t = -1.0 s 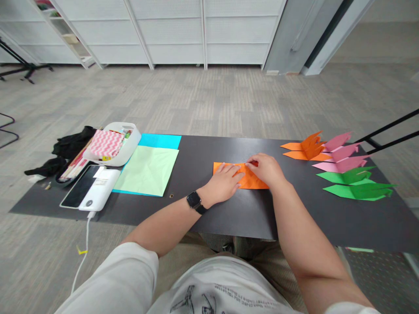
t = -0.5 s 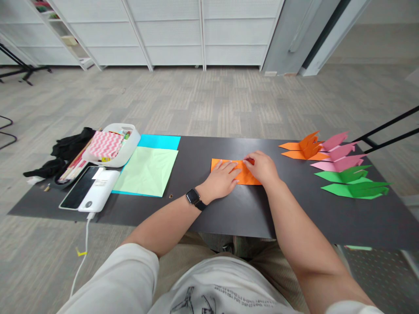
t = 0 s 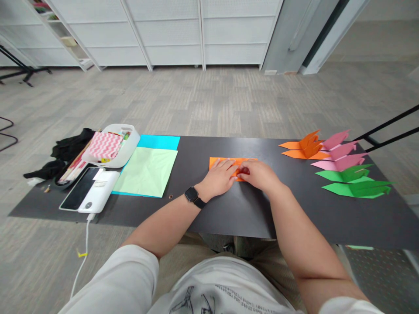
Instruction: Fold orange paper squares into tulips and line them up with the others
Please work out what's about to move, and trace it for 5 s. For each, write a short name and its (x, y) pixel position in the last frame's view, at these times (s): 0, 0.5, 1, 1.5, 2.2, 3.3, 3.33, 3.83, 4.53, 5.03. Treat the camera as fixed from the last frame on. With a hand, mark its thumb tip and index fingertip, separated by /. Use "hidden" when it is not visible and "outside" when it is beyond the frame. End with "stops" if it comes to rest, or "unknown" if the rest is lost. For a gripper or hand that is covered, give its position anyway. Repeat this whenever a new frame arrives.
orange paper sheet: (236, 169) (232, 169) (231, 169) (235, 167) (236, 168) (228, 159) (228, 159) (227, 159) (225, 151) (231, 157)
left hand: (235, 177)/(239, 168) (215, 178)/(222, 160) (228, 166)/(232, 158) (234, 178)/(234, 170) (233, 179)/(233, 170) (235, 182)/(237, 171) (235, 183)/(237, 171) (235, 183)/(234, 170) (225, 159)/(226, 161) (226, 163)/(226, 161)
right hand: (241, 174)/(241, 173) (241, 175)/(241, 173) (241, 174)/(239, 172) (238, 178)/(238, 172) (261, 180)/(264, 177) (240, 167)/(240, 165) (240, 166)/(240, 164) (253, 166)/(242, 158) (245, 156)/(240, 155) (244, 166)/(239, 164)

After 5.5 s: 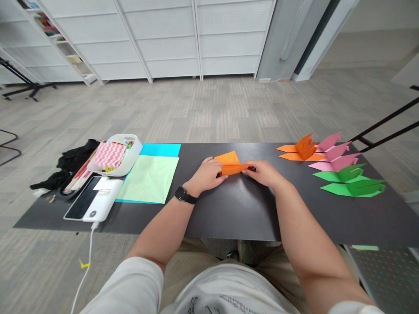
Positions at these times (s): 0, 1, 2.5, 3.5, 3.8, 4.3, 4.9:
orange paper sheet: (230, 164) (239, 179) stops
left hand: (227, 177)/(228, 174) (231, 182)/(235, 183) (229, 179)/(229, 175) (228, 184)/(231, 171) (227, 184)/(231, 176) (230, 187)/(231, 177) (234, 185)/(239, 178)

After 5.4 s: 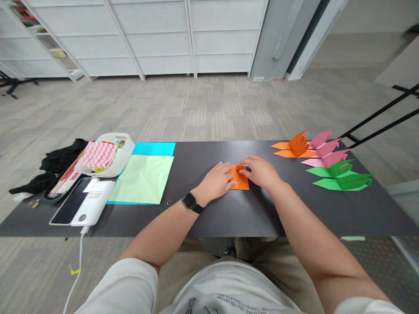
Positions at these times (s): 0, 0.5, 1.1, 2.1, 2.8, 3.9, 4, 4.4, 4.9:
orange paper sheet: (238, 178) (240, 179) (240, 178) (235, 175) (234, 173) (231, 156) (230, 153) (215, 153) (225, 163)
left hand: (235, 183)/(234, 180) (236, 185)/(241, 177) (237, 185)/(241, 176) (237, 187)/(250, 191) (234, 184)/(247, 183) (221, 161)/(217, 161) (217, 158)/(213, 159) (220, 162)/(218, 164) (227, 179)/(225, 171)
right hand: (242, 170)/(239, 166) (244, 176)/(240, 171) (247, 183)/(242, 173) (247, 172)/(248, 160) (241, 161)/(238, 158) (247, 154)/(248, 157) (247, 154)/(247, 153) (243, 161)/(243, 146) (246, 168)/(240, 169)

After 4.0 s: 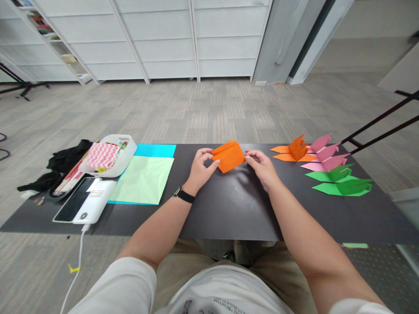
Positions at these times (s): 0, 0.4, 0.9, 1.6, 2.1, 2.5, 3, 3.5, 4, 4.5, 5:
orange paper sheet: (228, 156) (214, 155) (224, 166) (230, 173) (231, 174) (231, 174) (232, 174) (232, 174) (231, 174) (232, 175) (227, 172)
left hand: (216, 161)/(212, 162) (219, 164)/(217, 166) (225, 181)/(224, 173) (229, 183)/(229, 184) (231, 187)/(232, 186) (233, 184)/(232, 185) (234, 186)/(231, 184) (233, 187)/(231, 182) (233, 187)/(234, 182) (233, 184)/(234, 184) (231, 183)/(229, 181)
right hand: (245, 156)/(246, 156) (242, 164)/(241, 148) (244, 171)/(238, 171) (247, 173)/(245, 175) (245, 170)/(247, 174) (244, 169)/(244, 171) (243, 169)/(243, 171) (242, 168)/(241, 169) (240, 169)/(239, 167) (240, 169)/(238, 166) (239, 167)/(237, 160)

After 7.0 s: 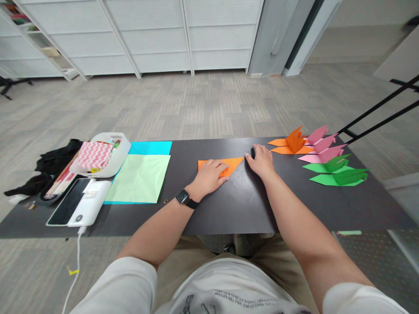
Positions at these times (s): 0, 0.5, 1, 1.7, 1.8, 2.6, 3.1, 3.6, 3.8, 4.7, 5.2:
orange paper sheet: (226, 166) (225, 166) (224, 167) (216, 161) (216, 161) (232, 168) (235, 171) (237, 172) (237, 174) (227, 170) (224, 165)
left hand: (228, 178)/(229, 169) (227, 178)/(233, 173) (226, 184)/(226, 181) (221, 174)/(225, 169) (222, 173)/(225, 169) (222, 164)/(219, 163) (223, 169)/(224, 164) (223, 170)/(225, 162) (223, 169)/(224, 161) (216, 169)/(224, 169) (224, 180)/(221, 165)
right hand: (246, 154)/(252, 146) (240, 158)/(249, 147) (239, 160)/(249, 148) (236, 170)/(232, 166) (235, 167)/(233, 167) (241, 156)/(238, 158) (238, 157)/(238, 154) (239, 156)/(239, 151) (237, 160)/(239, 153) (235, 169)/(231, 168) (234, 180)/(228, 172)

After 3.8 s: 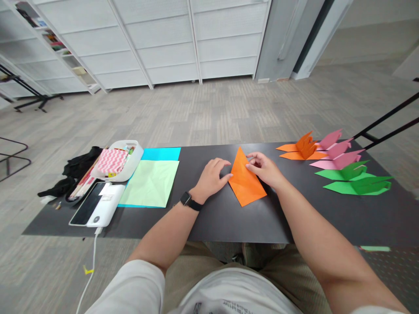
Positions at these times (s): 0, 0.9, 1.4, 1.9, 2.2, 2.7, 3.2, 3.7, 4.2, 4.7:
orange paper sheet: (245, 181) (234, 176) (231, 170) (230, 167) (230, 170) (233, 173) stops
left hand: (230, 175)/(232, 167) (223, 174)/(231, 175) (232, 186)/(228, 171) (230, 180)/(227, 172) (232, 185)/(230, 176) (234, 188)/(232, 182) (232, 186)/(231, 182) (232, 187)/(232, 176) (232, 187)/(235, 177) (234, 185)/(235, 176)
right hand: (245, 166)/(246, 159) (243, 175)/(238, 174) (241, 186)/(235, 177) (242, 179)/(238, 176) (247, 174)/(243, 177) (249, 174)/(246, 174) (248, 173)/(244, 172) (247, 171)/(242, 169) (247, 171)/(241, 167) (247, 167)/(243, 161)

